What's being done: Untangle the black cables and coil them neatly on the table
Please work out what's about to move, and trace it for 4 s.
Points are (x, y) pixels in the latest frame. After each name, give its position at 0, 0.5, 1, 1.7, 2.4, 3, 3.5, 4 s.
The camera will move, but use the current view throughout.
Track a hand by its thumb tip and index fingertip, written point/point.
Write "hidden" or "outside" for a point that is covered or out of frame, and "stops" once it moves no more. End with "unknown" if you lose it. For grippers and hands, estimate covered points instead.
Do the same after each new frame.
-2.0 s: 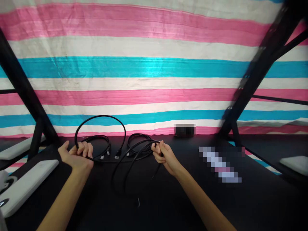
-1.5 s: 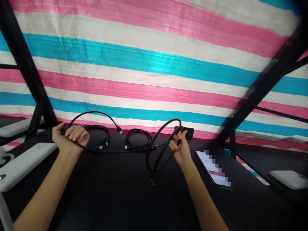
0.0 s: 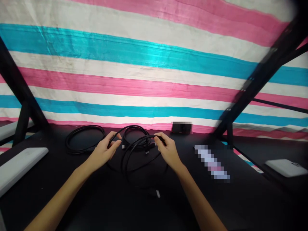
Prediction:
black HDMI cable: (138, 157) (139, 158) (139, 169) (138, 169) (140, 162) (141, 151) (138, 170) (139, 181)
left hand: (121, 140)/(121, 138) (113, 138)/(113, 135) (119, 139)/(120, 135) (120, 140)/(121, 139) (126, 141)/(127, 135) (124, 139)/(132, 145) (134, 151)/(132, 145) (132, 151)/(129, 160)
right hand: (155, 137)/(152, 139) (159, 140)/(158, 143) (149, 144)/(147, 145) (151, 141)/(148, 135) (149, 140)/(147, 135) (153, 137)/(152, 130) (144, 151)/(145, 136) (142, 149)/(143, 155)

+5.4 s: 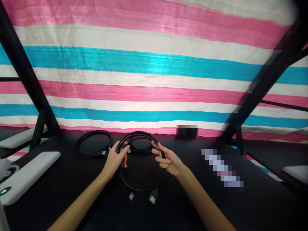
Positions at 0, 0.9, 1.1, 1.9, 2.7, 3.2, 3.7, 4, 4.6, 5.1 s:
black HDMI cable: (141, 162) (140, 174) (139, 177) (142, 182) (138, 155) (143, 146) (142, 140) (142, 137) (144, 149) (142, 150)
left hand: (131, 146)/(128, 145) (132, 150)/(134, 148) (131, 151)/(134, 145) unknown
right hand: (157, 143)/(152, 144) (148, 150)/(145, 149) (149, 154)/(145, 145) (148, 152)/(146, 146) (151, 150)/(148, 152) (157, 144)/(154, 145) (152, 145)/(151, 147) (144, 152)/(143, 154) (155, 147)/(156, 143) (154, 150)/(154, 146)

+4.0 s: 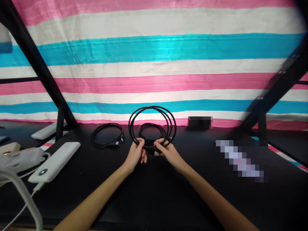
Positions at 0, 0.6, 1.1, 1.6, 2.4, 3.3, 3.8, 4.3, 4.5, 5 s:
black HDMI cable: (152, 128) (155, 140) (153, 140) (153, 140) (151, 148) (152, 158) (154, 161) (155, 170) (155, 171) (155, 172)
left hand: (146, 141)/(145, 141) (144, 146)/(144, 144) (143, 146)/(142, 145) (142, 147)/(142, 146) (140, 136)/(138, 140) (140, 136)/(143, 139) (144, 140)/(145, 134) (143, 144)/(150, 138) (142, 146)/(151, 139) (143, 147)/(151, 140)
right hand: (155, 142)/(155, 144) (166, 138)/(167, 133) (165, 141)/(164, 136) (164, 141)/(165, 138) (166, 142)/(162, 141) (163, 139)/(161, 134) (165, 137)/(160, 135) (161, 141)/(156, 138) (159, 144)/(155, 139) (160, 145)/(155, 141)

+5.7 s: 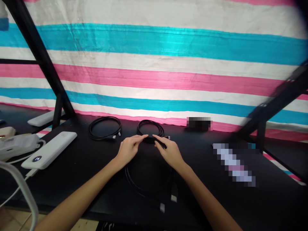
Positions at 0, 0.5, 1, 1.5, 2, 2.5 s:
black HDMI cable: (149, 168) (141, 143) (149, 136) (152, 127) (150, 132) (154, 126)
left hand: (140, 140)/(148, 134) (130, 128)/(128, 124) (140, 131)/(138, 127) (147, 137)/(146, 142) (146, 137)/(145, 138) (145, 139)/(146, 138)
right hand: (157, 142)/(153, 135) (154, 144)/(154, 146) (164, 135)/(161, 134) (161, 135)/(161, 135) (158, 137)/(156, 138) (163, 131)/(160, 130)

